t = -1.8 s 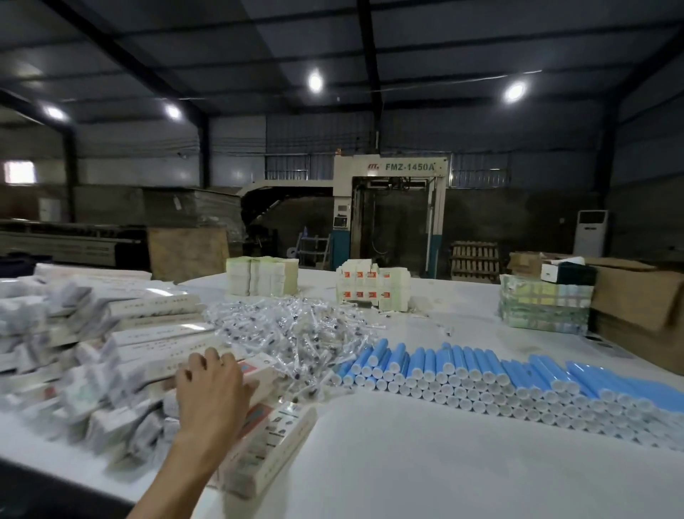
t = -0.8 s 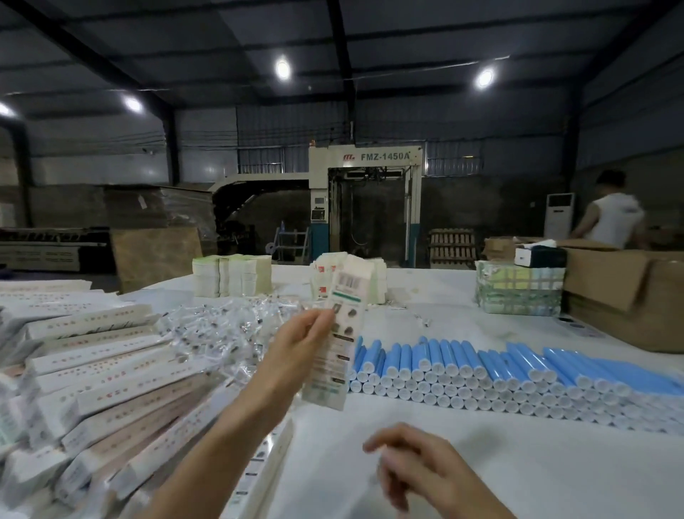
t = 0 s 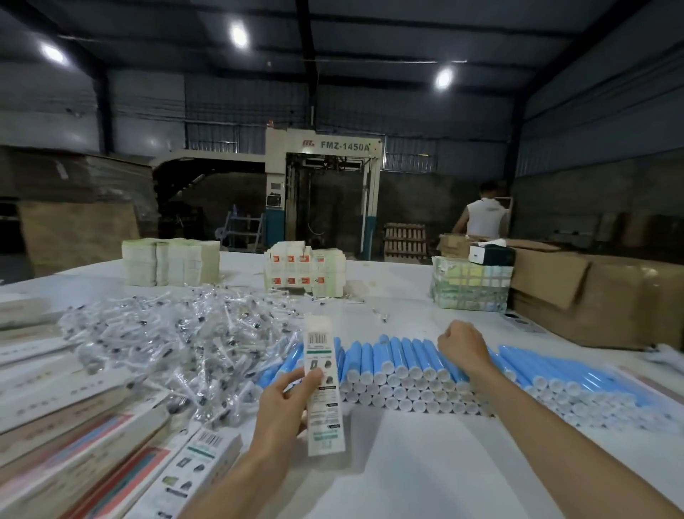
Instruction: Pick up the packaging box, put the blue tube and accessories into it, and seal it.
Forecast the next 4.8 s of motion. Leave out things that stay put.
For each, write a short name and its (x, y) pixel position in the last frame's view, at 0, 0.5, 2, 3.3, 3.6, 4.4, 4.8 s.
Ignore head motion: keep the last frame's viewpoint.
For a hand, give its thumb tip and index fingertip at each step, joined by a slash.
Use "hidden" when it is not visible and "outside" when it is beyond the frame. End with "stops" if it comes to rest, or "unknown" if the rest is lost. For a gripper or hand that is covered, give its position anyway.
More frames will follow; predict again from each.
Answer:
white printed packaging box: (323, 391) (324, 388) (374, 421) (255, 363) (307, 379) (342, 409) (340, 407)
blue tube with white cap: hidden (457, 365) (386, 313) hidden hidden hidden hidden
wrapped white brush head: hidden hidden hidden hidden (360, 296) (342, 332) hidden
left hand: (317, 373)/(317, 369) (316, 372)/(312, 365) (380, 397)/(357, 345) (244, 346)/(220, 318) (310, 362)/(280, 327) (346, 387)/(319, 342) (344, 386)/(321, 337)
right hand: (450, 339)/(453, 347) (428, 347)/(442, 347) (379, 307)/(385, 302) (285, 367)/(284, 379) (359, 292)/(372, 277) (340, 335)/(339, 330) (347, 352)/(354, 329)

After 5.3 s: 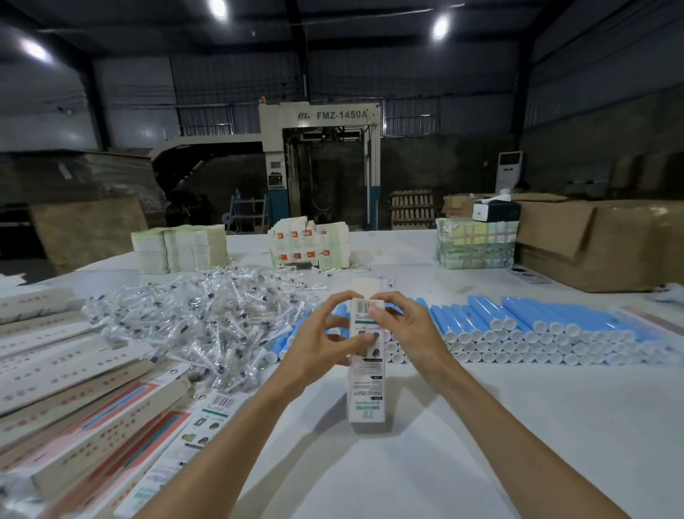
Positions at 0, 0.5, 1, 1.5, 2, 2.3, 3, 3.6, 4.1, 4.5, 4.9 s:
white printed packaging box: (368, 362) (361, 375) (368, 385) (363, 381) (368, 384) (366, 383) (357, 350) outside outside outside outside
left hand: (372, 333)/(358, 295) (373, 350)/(361, 310) (378, 355)/(363, 312) (377, 352)/(356, 308) (378, 354)/(359, 305) (375, 348)/(359, 311) (348, 325)/(325, 305) (397, 384)/(415, 372) (389, 385)/(411, 388) (400, 386)/(416, 397) (370, 371)/(387, 375)
right hand: (372, 307)/(368, 303) (396, 281)/(376, 296) (384, 313)/(374, 305) (375, 303)/(372, 310) (379, 312)/(376, 313) (376, 320)/(370, 314) (366, 331)/(347, 339) outside outside outside (445, 348)/(449, 363)

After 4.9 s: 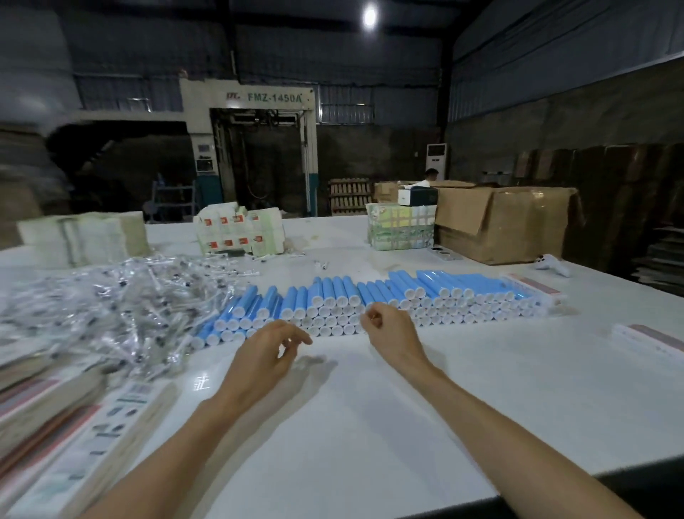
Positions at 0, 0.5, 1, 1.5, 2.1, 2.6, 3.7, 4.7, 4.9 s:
white printed packaging box: (102, 449) (102, 449) (119, 444) (235, 320) (220, 324) (244, 333) (288, 350) (182, 321) (157, 330)
blue tube with white cap: hidden hidden hidden hidden hidden (354, 292) (319, 252) hidden hidden
left hand: (293, 344)/(309, 345) (182, 352)/(168, 335) (162, 427)/(110, 427) (270, 319)/(244, 293) (219, 302)/(244, 308) (252, 312)/(256, 309) (301, 332)/(281, 285) (203, 290)/(184, 264) (179, 301)/(161, 275)
right hand: (362, 317)/(365, 329) (271, 345)/(278, 364) (264, 351)/(268, 369) (274, 336)/(271, 354) (355, 276)/(356, 279) (347, 282)/(356, 283) (304, 255)/(315, 245) (249, 340)/(242, 338) (188, 377)/(186, 356)

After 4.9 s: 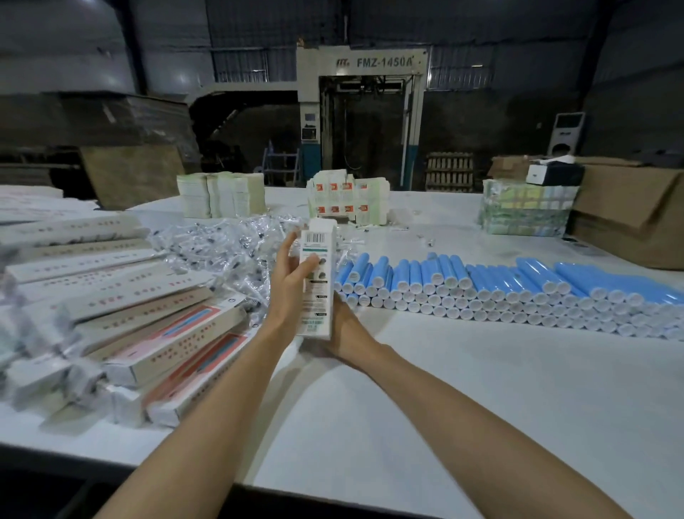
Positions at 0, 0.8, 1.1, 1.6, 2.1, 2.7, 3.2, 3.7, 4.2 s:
white printed packaging box: (316, 281) (344, 284) (397, 304) (416, 310) (405, 308) (406, 311) (408, 325) (411, 341) (417, 339)
wrapped white brush head: hidden (428, 273) (476, 249) (438, 237) (397, 247) hidden hidden hidden hidden
left hand: (317, 257)/(299, 231) (340, 262)/(320, 238) (397, 277)/(381, 243) (425, 284)/(407, 243) (413, 282)/(385, 238) (410, 283)/(388, 240) (411, 296)/(401, 263) (420, 306)/(413, 271) (428, 309)/(416, 268)
right hand: (312, 329)/(310, 309) (443, 286)/(436, 273) (500, 253)/(493, 249) (457, 211)/(446, 219) (401, 242)/(406, 247) (413, 269)/(412, 246) (418, 272)/(415, 266) (430, 273)/(425, 270) (435, 259)/(431, 263)

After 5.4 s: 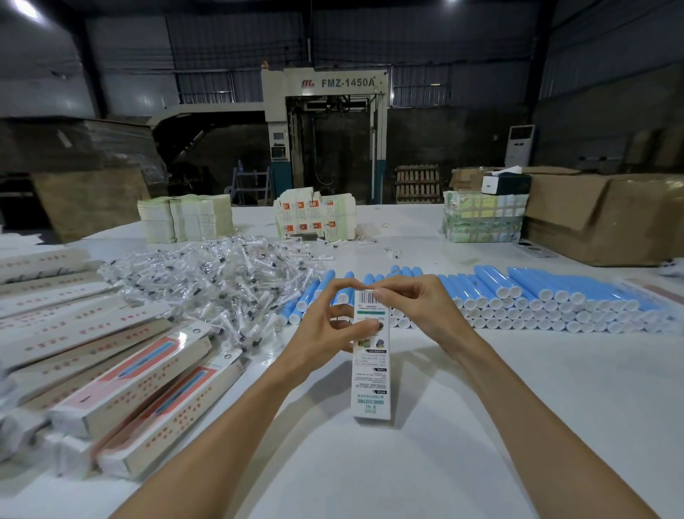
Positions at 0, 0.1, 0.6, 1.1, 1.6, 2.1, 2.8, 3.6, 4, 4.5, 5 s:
white printed packaging box: (371, 354) (372, 353) (358, 322) (579, 309) outside outside hidden hidden hidden hidden hidden
white printed packaging box: (134, 377) (134, 377) (134, 377) (134, 377) (134, 377) (134, 377) (134, 377) (141, 376) (260, 312) (338, 341) (341, 329)
left hand: (375, 320)/(360, 287) (377, 319)/(362, 288) (348, 297)/(327, 275) (377, 339)/(387, 313) (376, 345)/(392, 334) (379, 349)/(395, 347) (325, 334)/(328, 325) (207, 356)/(170, 342) (281, 264)/(281, 285) (328, 296)/(359, 309) (334, 293)/(345, 293)
right hand: (377, 292)/(369, 289) (378, 291)/(372, 290) (368, 302)/(346, 307) (584, 316)/(588, 303) outside outside (347, 320)/(352, 338) (336, 332)/(343, 350) (339, 327)/(343, 344) (406, 291)/(401, 307) (423, 271)/(436, 286)

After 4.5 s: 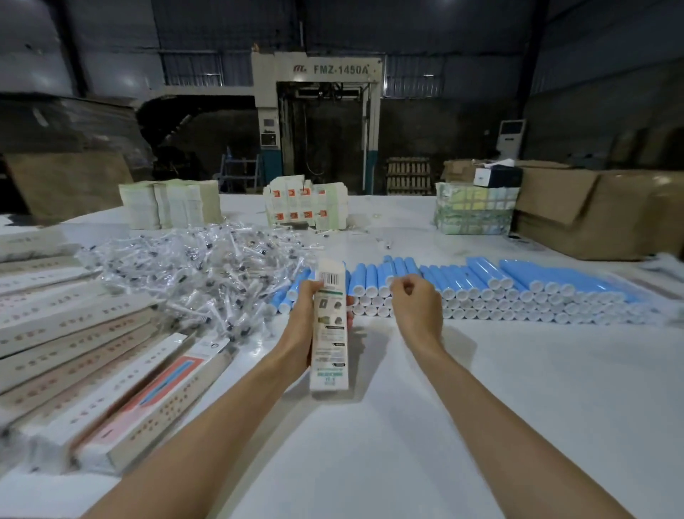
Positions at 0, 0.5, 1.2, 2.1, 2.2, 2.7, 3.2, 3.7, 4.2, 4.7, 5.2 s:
white printed packaging box: (330, 330) (335, 318) (347, 318) (359, 327) (358, 327) (351, 329) (260, 290) (229, 285) (285, 292) (367, 312) (371, 315)
blue tube with white cap: hidden (415, 272) (423, 261) (390, 216) (388, 220) (348, 255) hidden hidden hidden hidden hidden
wrapped white brush head: hidden hidden hidden hidden hidden hidden hidden hidden (383, 259) (422, 227) (388, 221)
left hand: (320, 284)/(351, 298) (326, 281)/(338, 281) (333, 283)/(317, 253) (360, 290)/(335, 262) (361, 289)/(336, 260) (349, 287)/(331, 261) (253, 254)/(239, 234) (217, 244)/(205, 228) (272, 253)/(251, 238) (366, 273)/(344, 255) (377, 277)/(353, 254)
right hand: (399, 280)/(393, 297) (416, 261)/(429, 276) (421, 255)/(436, 264) (377, 217)/(392, 210) (376, 221)/(389, 213) (348, 252)/(361, 272) (305, 310)/(296, 298) (249, 329)/(245, 312) (379, 272)/(374, 272) (410, 242)/(433, 208) (384, 225)/(398, 195)

